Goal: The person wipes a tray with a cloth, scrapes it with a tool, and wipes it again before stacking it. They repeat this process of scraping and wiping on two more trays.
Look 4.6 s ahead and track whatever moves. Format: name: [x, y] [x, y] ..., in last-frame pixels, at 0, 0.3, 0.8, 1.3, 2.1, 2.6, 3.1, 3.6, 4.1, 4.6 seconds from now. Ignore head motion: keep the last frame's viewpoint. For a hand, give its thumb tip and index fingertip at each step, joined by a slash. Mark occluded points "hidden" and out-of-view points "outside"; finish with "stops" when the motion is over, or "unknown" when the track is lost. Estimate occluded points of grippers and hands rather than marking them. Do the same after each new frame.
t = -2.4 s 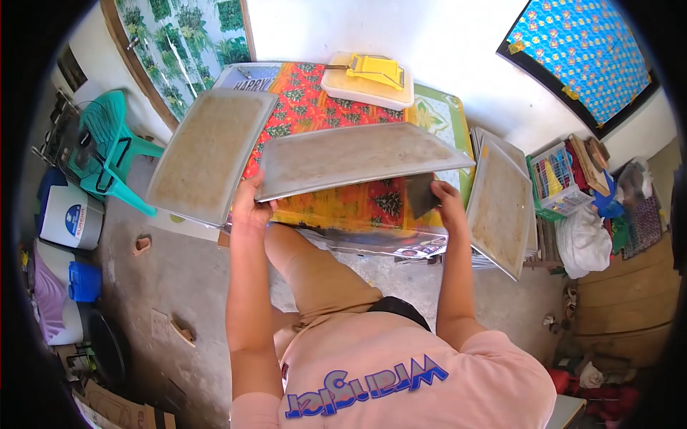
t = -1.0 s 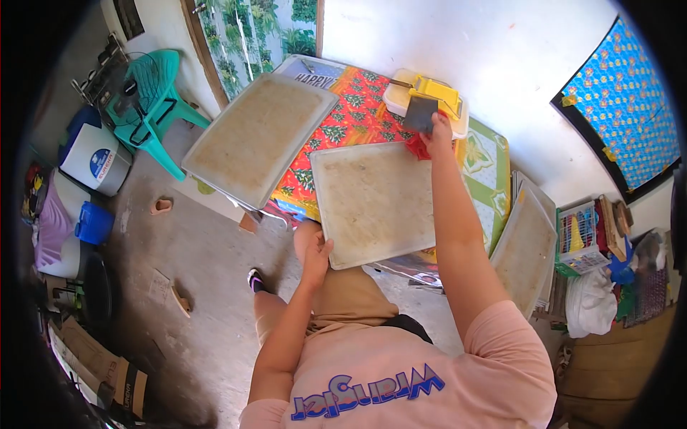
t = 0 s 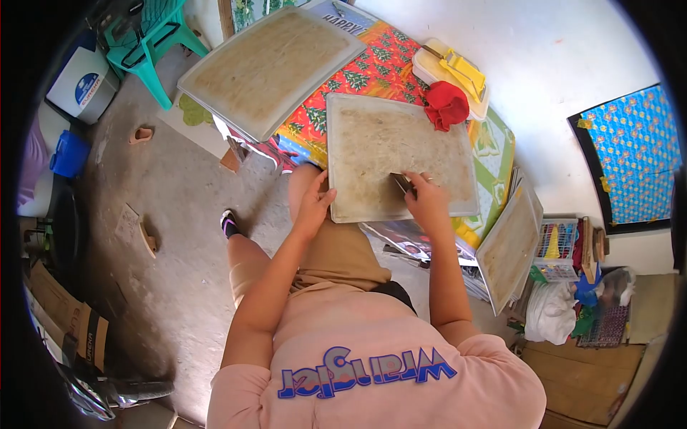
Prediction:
dark flat scraper: [403, 184] [370, 198] [375, 191] [370, 192] [385, 194] [370, 204] [372, 188] [383, 164] [425, 160] [389, 200]
right hand: [409, 191]/[407, 174] [383, 217]/[377, 201] [376, 203]/[368, 185] [370, 196]/[366, 181] [383, 204]/[381, 185] [369, 216]/[357, 196] [365, 197]/[359, 179] [372, 173]/[372, 154] [414, 171]/[413, 154] [384, 212]/[378, 193]

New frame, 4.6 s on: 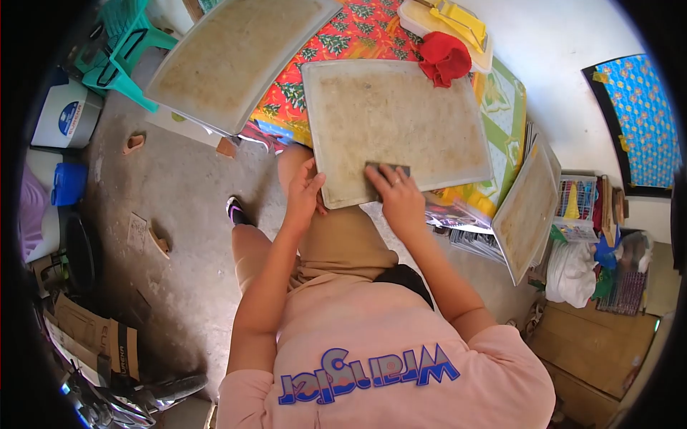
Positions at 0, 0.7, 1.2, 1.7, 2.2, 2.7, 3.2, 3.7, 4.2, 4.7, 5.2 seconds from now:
dark flat scraper: [386, 176] [397, 173] [374, 193] [362, 153] [355, 149] [379, 138] [355, 128] [367, 90] [368, 107] [386, 135] [444, 125]
right hand: [382, 190]/[373, 170] [392, 184]/[385, 166] [374, 205]/[357, 187] [353, 171]/[344, 153] [354, 163]/[341, 146] [371, 155]/[362, 137] [348, 133]/[344, 117] [363, 101]/[363, 98] [354, 110]/[358, 101] [374, 138]/[377, 128] [430, 135]/[433, 131]

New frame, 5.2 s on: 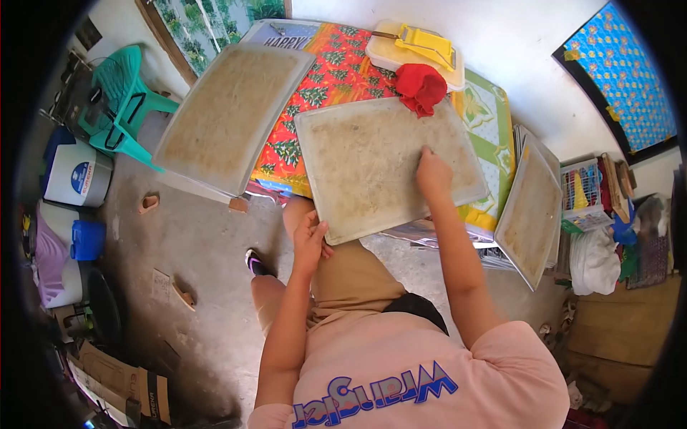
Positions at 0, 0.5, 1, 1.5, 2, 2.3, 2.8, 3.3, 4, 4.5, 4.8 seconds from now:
dark flat scraper: [427, 153] [434, 144] [367, 136] [353, 139] [335, 142] [329, 152] [340, 127] [328, 123] [321, 144] [383, 131] [377, 130]
left hand: [324, 224]/[322, 213] [325, 222]/[322, 211] [332, 240]/[313, 215] stops
right hand: [417, 166]/[419, 161] [431, 143]/[439, 130] [365, 140]/[365, 122] [345, 152]/[347, 137] [329, 159]/[327, 144] [328, 163]/[325, 148] [331, 140]/[334, 125] [320, 138]/[322, 123] [314, 161]/[316, 144] [380, 140]/[386, 124] [372, 142]/[377, 126]

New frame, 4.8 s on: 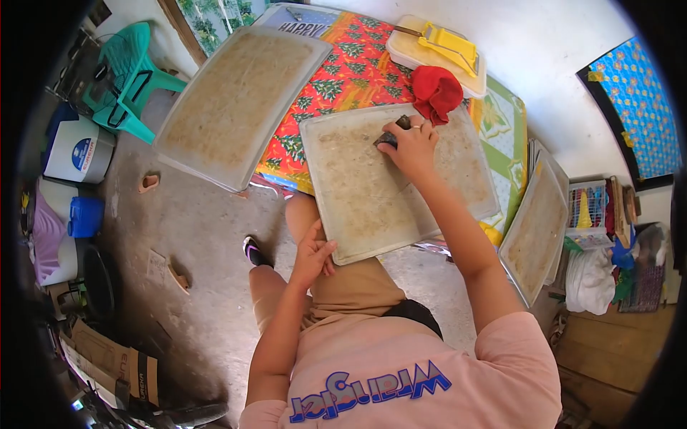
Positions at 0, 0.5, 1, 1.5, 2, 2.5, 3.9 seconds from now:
dark flat scraper: [392, 133] [391, 134] [410, 127] [405, 116] [388, 113] [369, 110] [447, 171]
right hand: [385, 144]/[392, 128] [386, 148]/[389, 131] [402, 133]/[412, 118] [396, 127]/[404, 112] [378, 121]/[386, 109] [361, 127]/[362, 110] [436, 180]/[445, 167]

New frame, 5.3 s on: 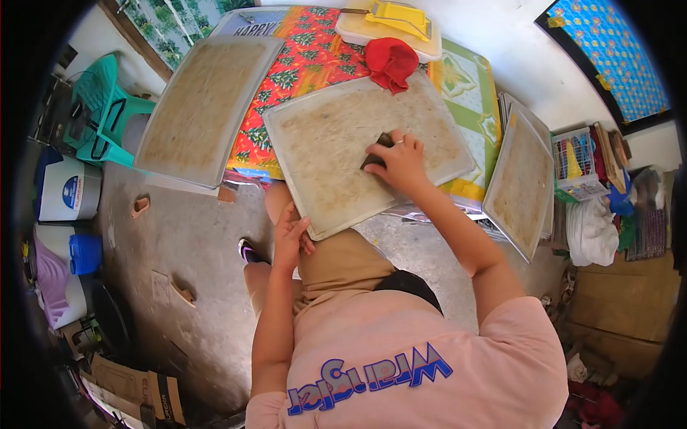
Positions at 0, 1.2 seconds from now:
dark flat scraper: [377, 153] [351, 183]
right hand: [369, 171]/[371, 156] [348, 201]/[345, 186]

